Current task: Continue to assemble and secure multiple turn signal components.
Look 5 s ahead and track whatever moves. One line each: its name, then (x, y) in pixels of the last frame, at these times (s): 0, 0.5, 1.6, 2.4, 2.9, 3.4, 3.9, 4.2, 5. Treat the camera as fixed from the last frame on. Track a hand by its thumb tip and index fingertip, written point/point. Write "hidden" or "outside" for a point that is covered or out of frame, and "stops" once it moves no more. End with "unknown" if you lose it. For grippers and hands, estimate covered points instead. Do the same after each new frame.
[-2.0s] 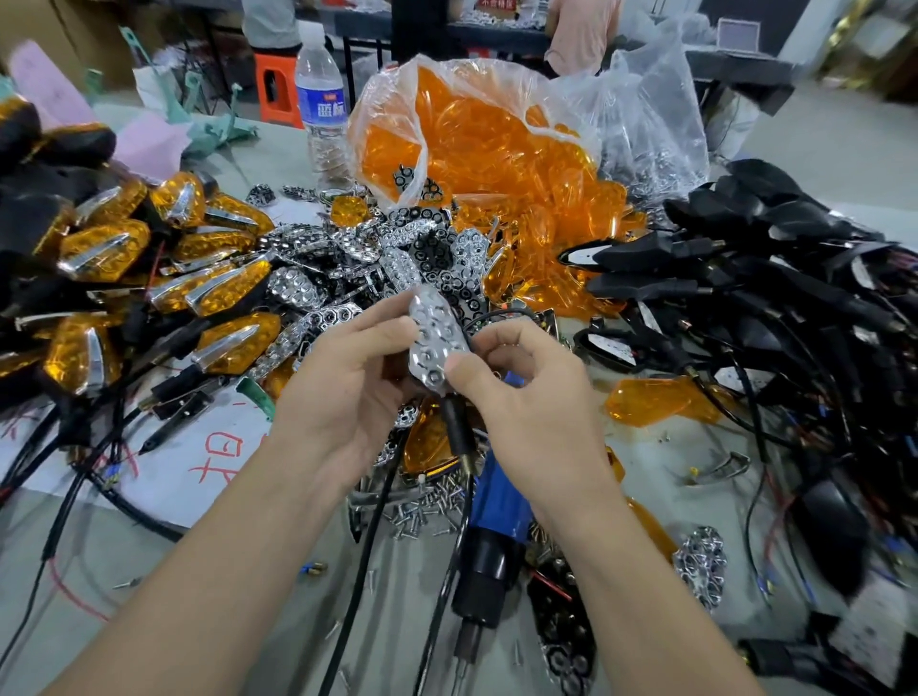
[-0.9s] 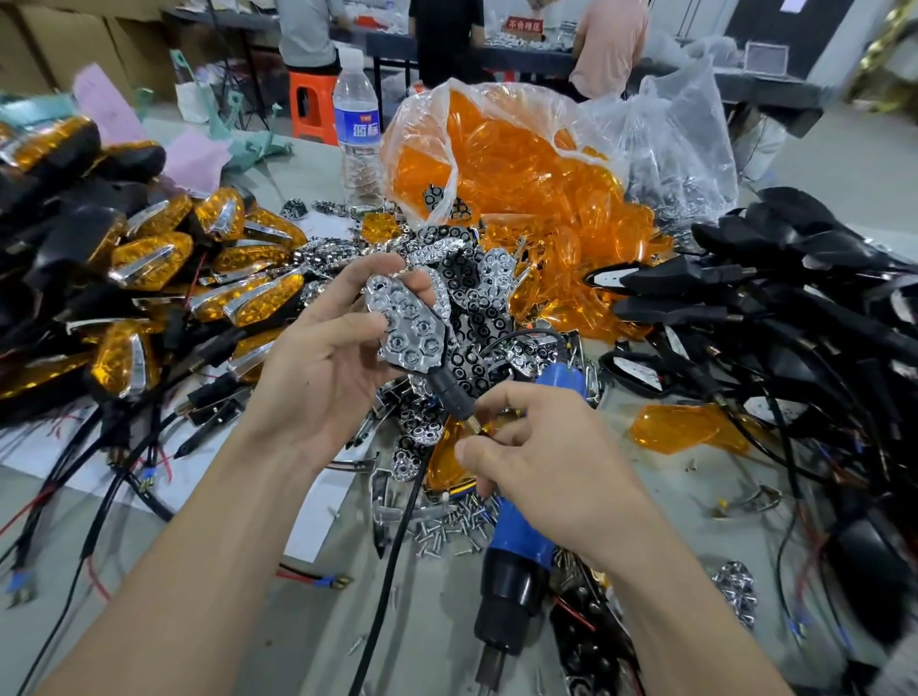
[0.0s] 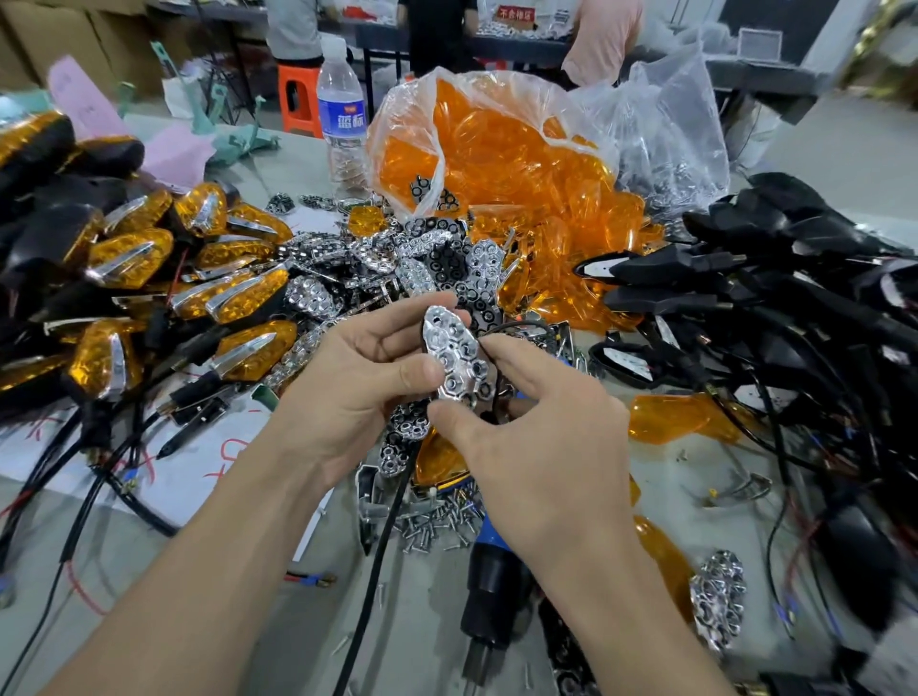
black turn signal housing with cable: (453, 364) (448, 361) (454, 366) (450, 363) (446, 379) (431, 379) (442, 383) (445, 392) (463, 380)
chrome reflector insert: (456, 354) (458, 338) (490, 340) (512, 358) (539, 341) (463, 354) (457, 379) (451, 389) (458, 369)
left hand: (455, 368)/(461, 302) (453, 330)/(453, 282) (449, 330)/(462, 310) (428, 352)/(464, 302) (429, 358)/(461, 336) (429, 351)/(460, 327) (421, 347)/(457, 336) (431, 365)/(458, 341) (435, 335)/(460, 319)
right hand: (427, 401)/(456, 343) (449, 388)/(475, 319) (468, 380)/(489, 342) (481, 392)/(498, 375) (507, 370)/(524, 344) (445, 388)/(440, 351) (434, 391)/(456, 375) (431, 395)/(463, 388) (462, 388)/(450, 394)

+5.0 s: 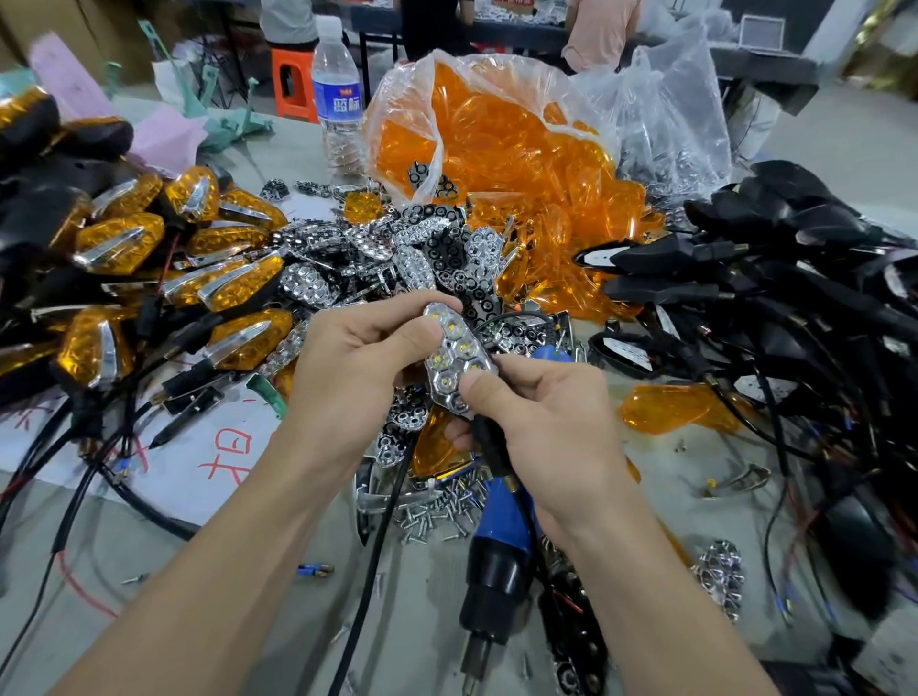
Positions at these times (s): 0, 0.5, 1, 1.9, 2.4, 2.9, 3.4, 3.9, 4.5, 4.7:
black turn signal housing with cable: (462, 370) (464, 379) (456, 386) (485, 379) (475, 381) (492, 407) (490, 403) (466, 390) stops
chrome reflector insert: (456, 359) (460, 372) (458, 381) (479, 373) (471, 372) (489, 395) (488, 393) (454, 382) hidden hidden
amber lens with chrome strip: (618, 496) (618, 496) (618, 496) (618, 496) (618, 496) (607, 487) (566, 346) (491, 378) stops
left hand: (434, 324)/(459, 307) (437, 316)/(469, 331) (433, 331)/(465, 341) (468, 357)/(495, 350) (459, 347)/(486, 348) (482, 369)/(488, 379) (481, 367)/(507, 384) (463, 335)/(481, 341) (436, 337)/(473, 329) (458, 341)/(483, 321)
right hand: (460, 378)/(448, 384) (460, 381)/(446, 379) (455, 363)/(445, 378) (476, 359)/(467, 356) (490, 375)/(497, 369) (588, 441)/(601, 430) (583, 319)/(582, 279) (484, 405)/(486, 349) (491, 391)/(499, 336) (495, 396)/(490, 344)

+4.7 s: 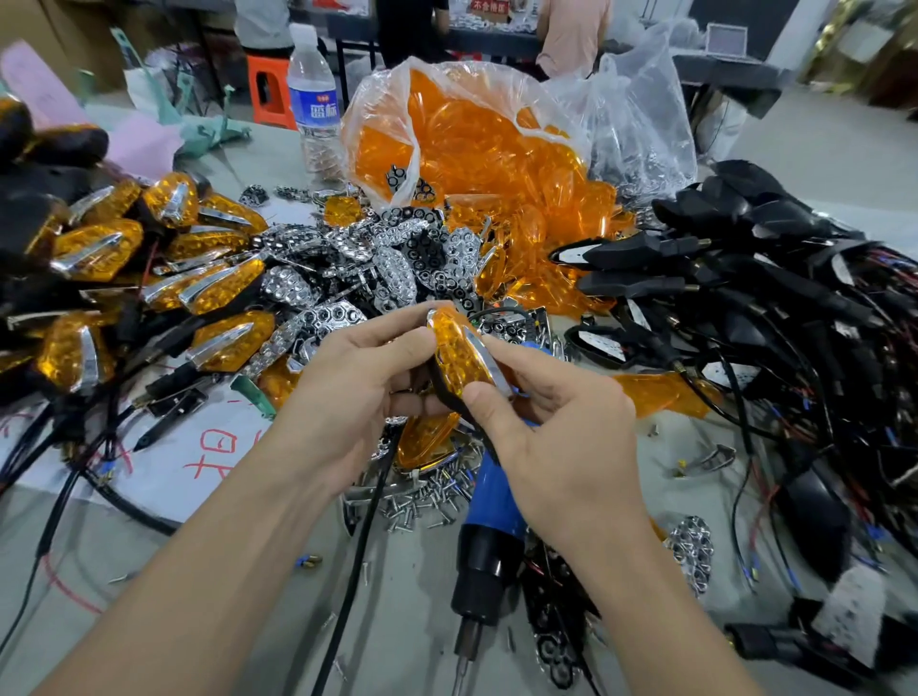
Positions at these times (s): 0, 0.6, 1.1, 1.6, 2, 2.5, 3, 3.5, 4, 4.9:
black turn signal housing with cable: (450, 376) (453, 386) (461, 391) (459, 392) (457, 375) (481, 370) (493, 354) (511, 362) (514, 371) (522, 334)
amber lens with chrome strip: (466, 357) (470, 367) (483, 373) (480, 371) (476, 361) (462, 355) (476, 365) (496, 371) (497, 380) (557, 310)
left hand: (437, 334)/(461, 314) (445, 347)/(468, 331) (456, 349)/(471, 331) (454, 350)/(474, 325) (452, 340)/(469, 312) (441, 332)/(470, 303) (460, 319)/(488, 314) (467, 329)/(493, 333) (470, 344)/(491, 344) (482, 322)/(486, 299)
right hand: (473, 384)/(467, 335) (469, 391)/(458, 350) (463, 393)/(474, 367) (469, 392)/(477, 382) (457, 388)/(454, 330) (483, 367)/(467, 335) (475, 378)/(460, 345) (456, 387)/(470, 383) (462, 392)/(489, 399) (559, 293)/(514, 322)

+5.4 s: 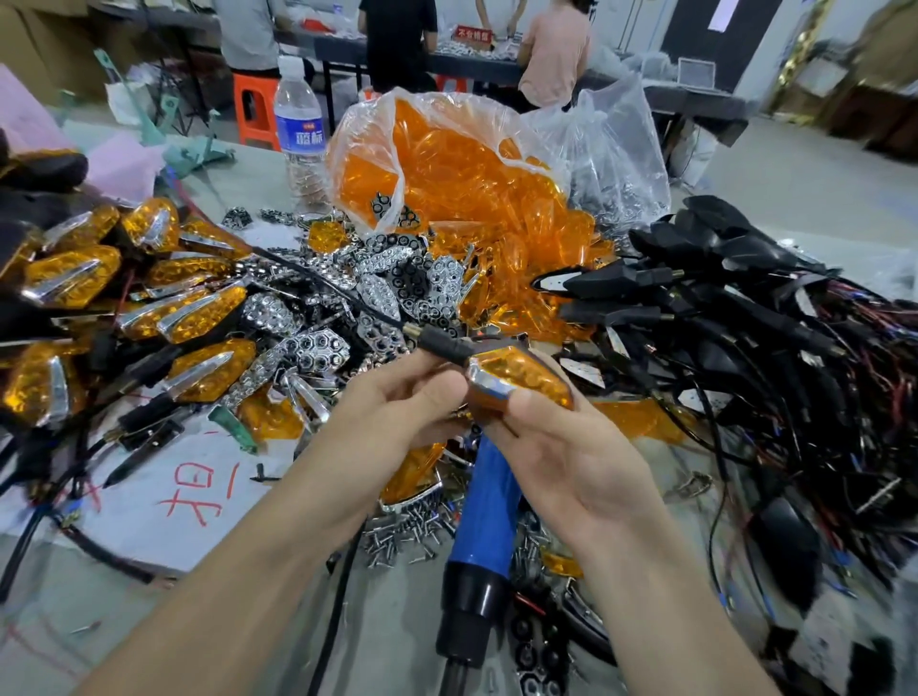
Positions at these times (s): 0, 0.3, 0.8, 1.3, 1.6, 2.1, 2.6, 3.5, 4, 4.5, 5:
black turn signal housing with cable: (509, 362) (492, 386) (457, 389) (449, 382) (458, 386) (466, 369) (448, 375) (461, 360) (487, 388) (487, 388) (479, 404)
amber lens with chrome strip: (519, 379) (475, 399) (453, 406) (451, 410) (456, 430) (460, 423) (448, 400) (460, 380) (477, 405) (473, 394) (474, 399)
left hand: (471, 380)/(482, 357) (457, 361)/(479, 336) (438, 380)/(468, 352) (444, 386)/(475, 346) (459, 391)/(488, 357) (470, 378)/(490, 352) (494, 413)/(487, 346) (458, 385)/(450, 335) (456, 369)/(470, 354) (446, 373)/(467, 345) (461, 359)/(472, 356)
right hand: (501, 407)/(483, 361) (443, 433)/(472, 371) (417, 431)/(438, 345) (426, 434)/(432, 349) (461, 420)/(442, 352) (473, 388)/(465, 342) (489, 389)/(487, 335) (514, 380)/(539, 377) (472, 428)/(469, 369) (476, 410)/(468, 360) (478, 391)/(465, 411)

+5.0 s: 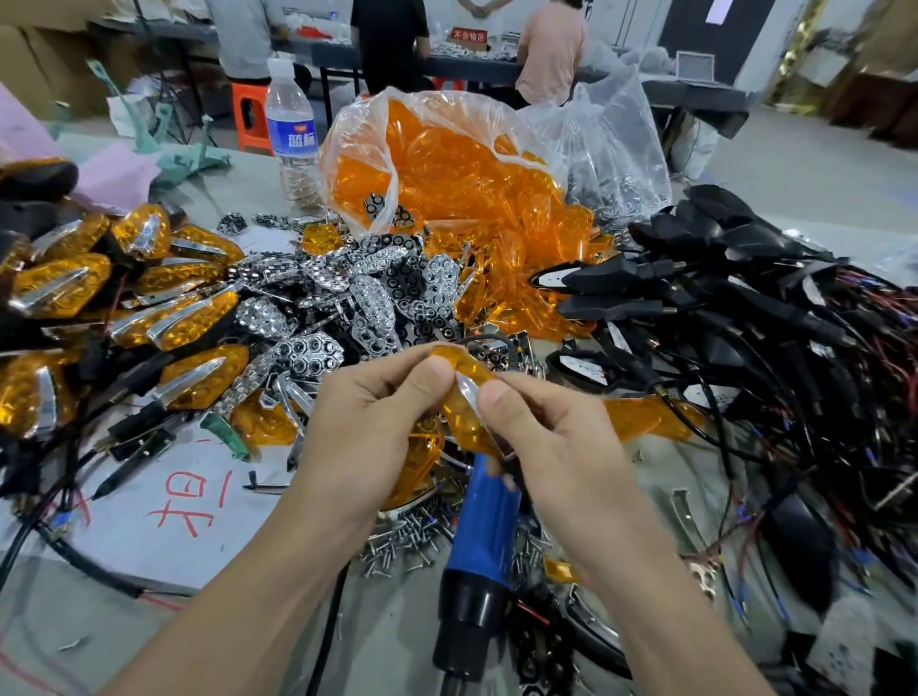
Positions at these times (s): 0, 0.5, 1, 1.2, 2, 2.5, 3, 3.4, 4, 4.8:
black turn signal housing with cable: (473, 405) (435, 401) (386, 323) (374, 316) (326, 371) (386, 422) (398, 423) (405, 423) (359, 384) (347, 381)
amber lens with chrome strip: (468, 399) (450, 385) (421, 319) hidden hidden hidden hidden hidden hidden hidden
blue electric screwdriver: (483, 534) (483, 534) (483, 534) (483, 534) (483, 534) (483, 534) (483, 534) (483, 534) (491, 515) (524, 499)
small silver screw: hidden hidden hidden hidden hidden hidden (429, 429) (431, 404) hidden hidden
left hand: (453, 358)/(466, 355) (432, 376)/(433, 351) (347, 323)/(377, 315) (345, 323)/(362, 316) (301, 306)/(367, 348) (395, 369)/(429, 420) (387, 381)/(425, 413) (402, 387)/(434, 434) (349, 352)/(399, 369) (343, 346)/(390, 363)
right hand: (471, 391)/(459, 412) (450, 433)/(448, 418) (454, 408)/(464, 433) (559, 336)/(536, 333) (431, 470)/(421, 497) (436, 507)/(422, 513) (440, 429)/(434, 453) (438, 401)/(440, 428) (457, 466)/(535, 480) (491, 466)/(520, 481)

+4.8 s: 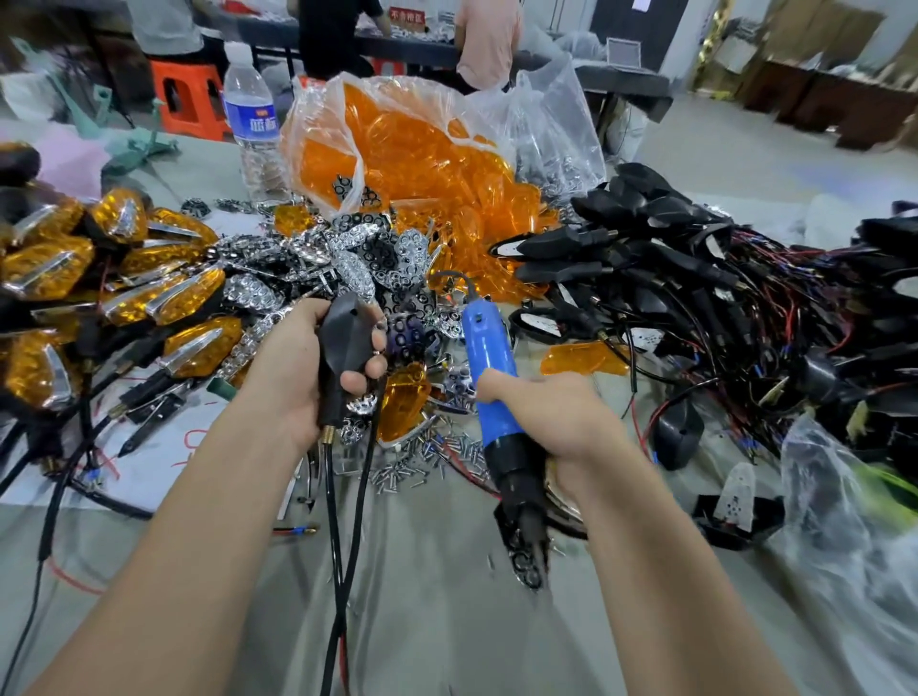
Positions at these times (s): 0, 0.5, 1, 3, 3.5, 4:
black turn signal housing with cable: (346, 337) (328, 331) (351, 344) (358, 378) (364, 378) (362, 337)
blue electric screwdriver: (502, 416) (500, 343) (511, 313) hidden hidden (559, 280)
left hand: (339, 308)/(382, 319) (323, 300)/(367, 312) (340, 297)/(382, 323) (358, 332)/(374, 373) (364, 340)/(379, 384) (393, 358)/(352, 322)
right hand: (475, 392)/(496, 408) (474, 354)/(460, 308) (502, 281)/(501, 266) unknown

